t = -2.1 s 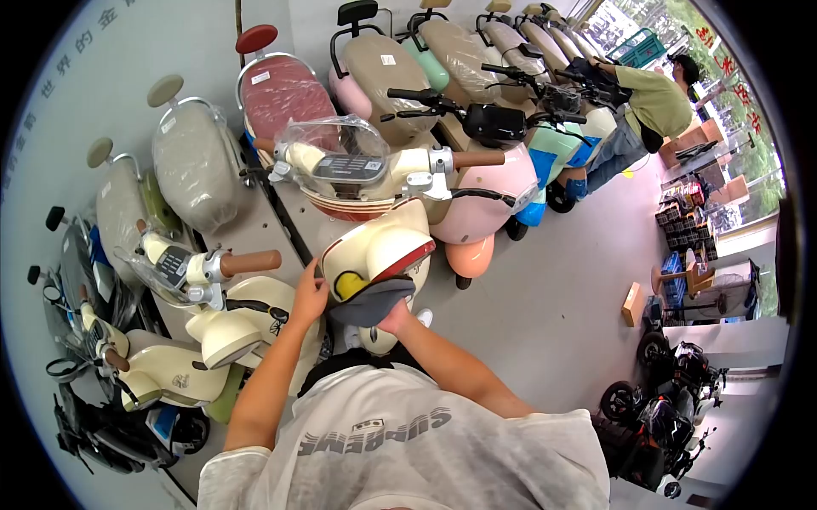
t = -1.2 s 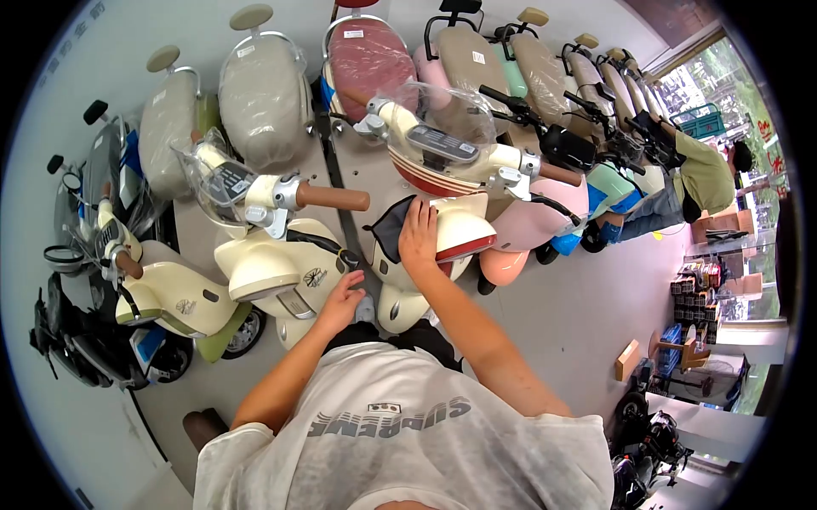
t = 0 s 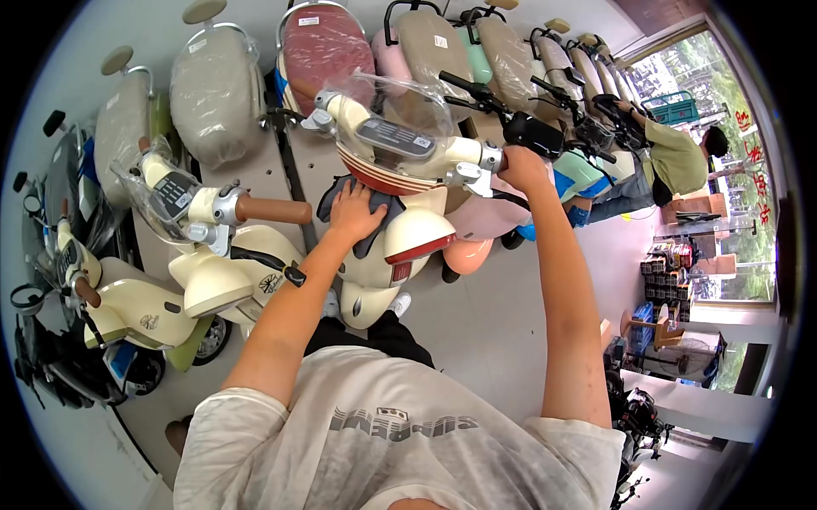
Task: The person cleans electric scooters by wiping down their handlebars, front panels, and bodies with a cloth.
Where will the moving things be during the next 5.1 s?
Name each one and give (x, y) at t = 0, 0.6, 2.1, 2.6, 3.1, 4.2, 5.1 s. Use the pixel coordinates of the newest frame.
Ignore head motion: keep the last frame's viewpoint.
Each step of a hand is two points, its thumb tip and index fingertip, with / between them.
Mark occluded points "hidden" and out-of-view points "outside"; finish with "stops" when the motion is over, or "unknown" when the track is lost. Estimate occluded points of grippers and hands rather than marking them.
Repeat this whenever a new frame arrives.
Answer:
gray and yellow cleaning cloth: (361, 210) (358, 209) hidden (434, 206) (440, 210) (501, 193) (517, 180)
left hand: (382, 206)/(368, 181) (385, 190)/(365, 175) (471, 180)/(468, 168) (432, 199)/(428, 197) (436, 207)/(438, 205) (495, 188)/(487, 162) (480, 177)/(476, 148)
right hand: (505, 169)/(503, 159) (505, 168)/(506, 166) (502, 171)/(501, 169) (501, 169)/(499, 167) (501, 169)/(499, 168) (513, 164)/(517, 148) (504, 161)/(511, 152)

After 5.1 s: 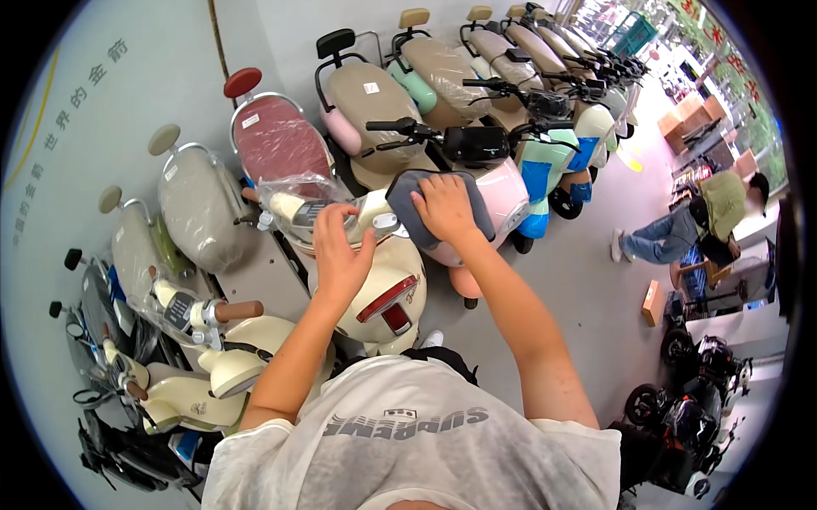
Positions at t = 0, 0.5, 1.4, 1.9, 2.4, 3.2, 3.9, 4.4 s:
gray and yellow cleaning cloth: (438, 208) (428, 213) (433, 217) (451, 216) (482, 262) (431, 243) (308, 225) (303, 197)
left hand: (370, 234)/(353, 210) (380, 264)/(346, 232) unknown
right hand: (414, 197)/(423, 183) (391, 185)/(392, 179) (409, 188)/(417, 185) (481, 187)/(486, 192) (486, 224)/(487, 213) (401, 240)/(400, 222) (317, 211)/(324, 165) (372, 184)/(386, 163)

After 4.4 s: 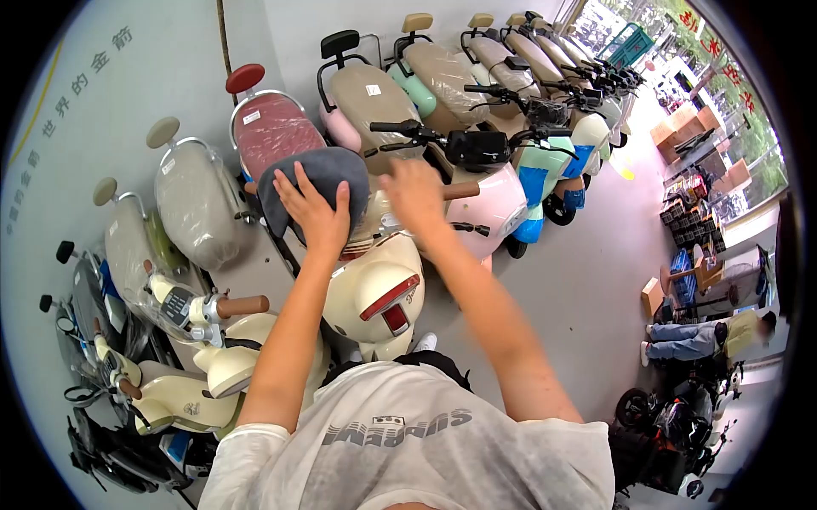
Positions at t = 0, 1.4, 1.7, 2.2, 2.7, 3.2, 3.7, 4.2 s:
gray and yellow cleaning cloth: (315, 191) (275, 219) (262, 208) (258, 212) (258, 216) (253, 212) (281, 234) (297, 213)
left hand: (344, 184)/(299, 163) (263, 185)/(271, 215) (258, 194)/(254, 231) (268, 217)/(269, 195) (244, 206)/(253, 187) (242, 203)/(249, 186) (269, 215)/(281, 203) (330, 211)/(301, 203)
right hand: (382, 182)/(397, 162) (432, 177)/(445, 194) stops

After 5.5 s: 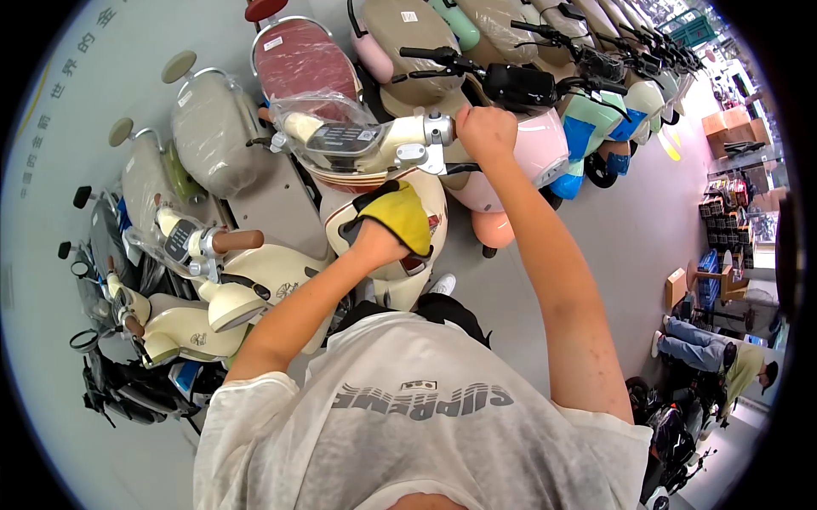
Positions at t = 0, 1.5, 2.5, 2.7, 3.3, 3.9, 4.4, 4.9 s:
gray and yellow cleaning cloth: (396, 214) (348, 221) (392, 212) (401, 207) (403, 189) (399, 213) (365, 225) (341, 221)
left hand: (425, 235)/(422, 215) (357, 221)/(347, 211) (411, 212)/(395, 220) (424, 205)/(408, 214) (428, 199)/(418, 189) (432, 225)/(421, 201) (377, 240)/(363, 205) (361, 234)/(316, 221)

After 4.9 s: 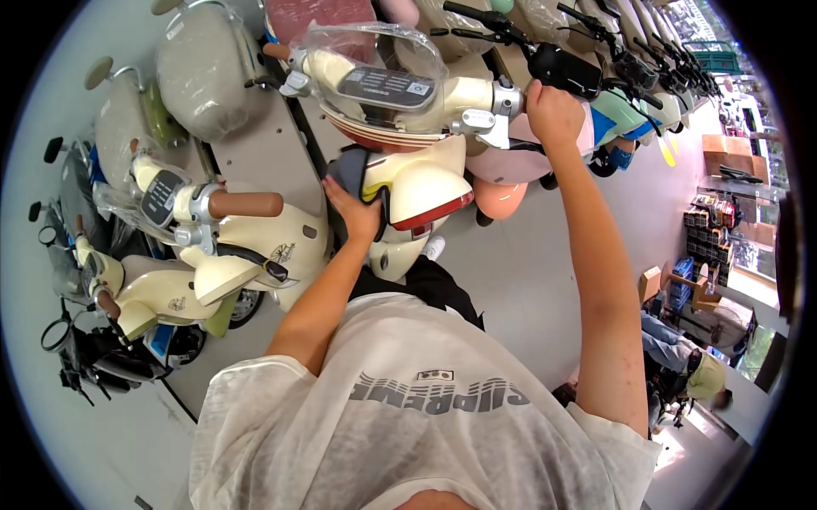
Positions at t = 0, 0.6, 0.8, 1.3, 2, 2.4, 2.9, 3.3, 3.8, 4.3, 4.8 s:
gray and yellow cleaning cloth: (357, 178) (379, 232) (415, 230) (445, 182) (453, 185) (440, 156) (455, 154) (445, 191) (431, 226) (362, 224) (368, 228)
left hand: (378, 196)/(328, 177) (415, 212)/(405, 203) (438, 195)/(427, 191) (459, 182)/(458, 183) (451, 228)/(446, 221) (407, 235)/(393, 215) (447, 209)/(406, 176) (439, 213)/(401, 178) (440, 220)/(403, 178) (347, 252)/(335, 234) (343, 254)/(336, 236)
right hand: (534, 81)/(543, 104) (533, 84)/(541, 104) (533, 83)/(540, 104) (542, 188)/(550, 188) (460, 179)/(467, 157) (440, 153)/(438, 133) (437, 150)/(443, 126) (447, 173)/(453, 167) (443, 208)/(426, 202) (386, 219)/(366, 213) (393, 223)/(372, 216)

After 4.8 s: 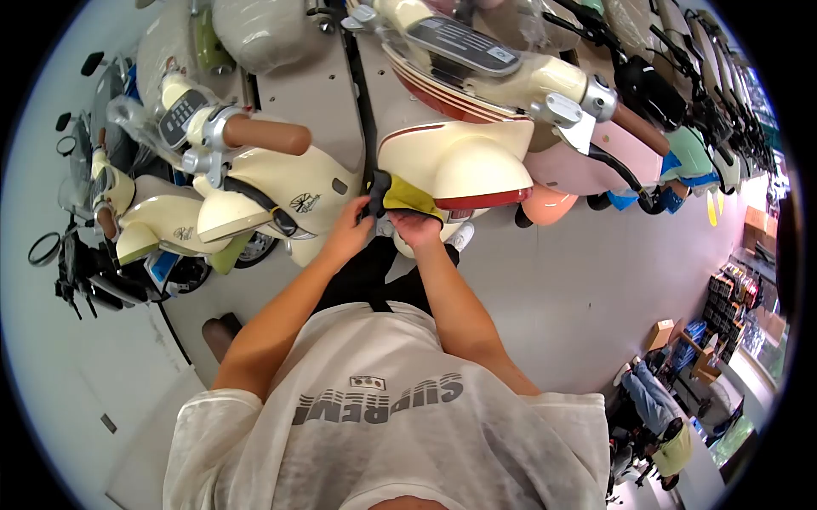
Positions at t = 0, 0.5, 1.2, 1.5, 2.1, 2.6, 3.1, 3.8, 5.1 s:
gray and yellow cleaning cloth: (403, 198) (434, 221) (524, 154) (533, 129) (515, 153) (512, 166) (487, 205) (402, 202) (566, 252)
left hand: (369, 219)/(366, 198) (299, 289)/(296, 282) (424, 139)/(387, 119) (408, 149)/(385, 137) (375, 415)/(373, 408) (384, 396)/(383, 389) (338, 377)/(338, 372) (283, 343)/(287, 339) (386, 301)/(380, 299)
right hand: (432, 199)/(411, 185) (455, 214)/(439, 200) (523, 146)/(530, 139) (515, 122)/(519, 110) (511, 128)/(506, 125) (521, 147)/(514, 143) (501, 189)/(489, 181) (431, 199)/(419, 184) (585, 246)/(567, 233)

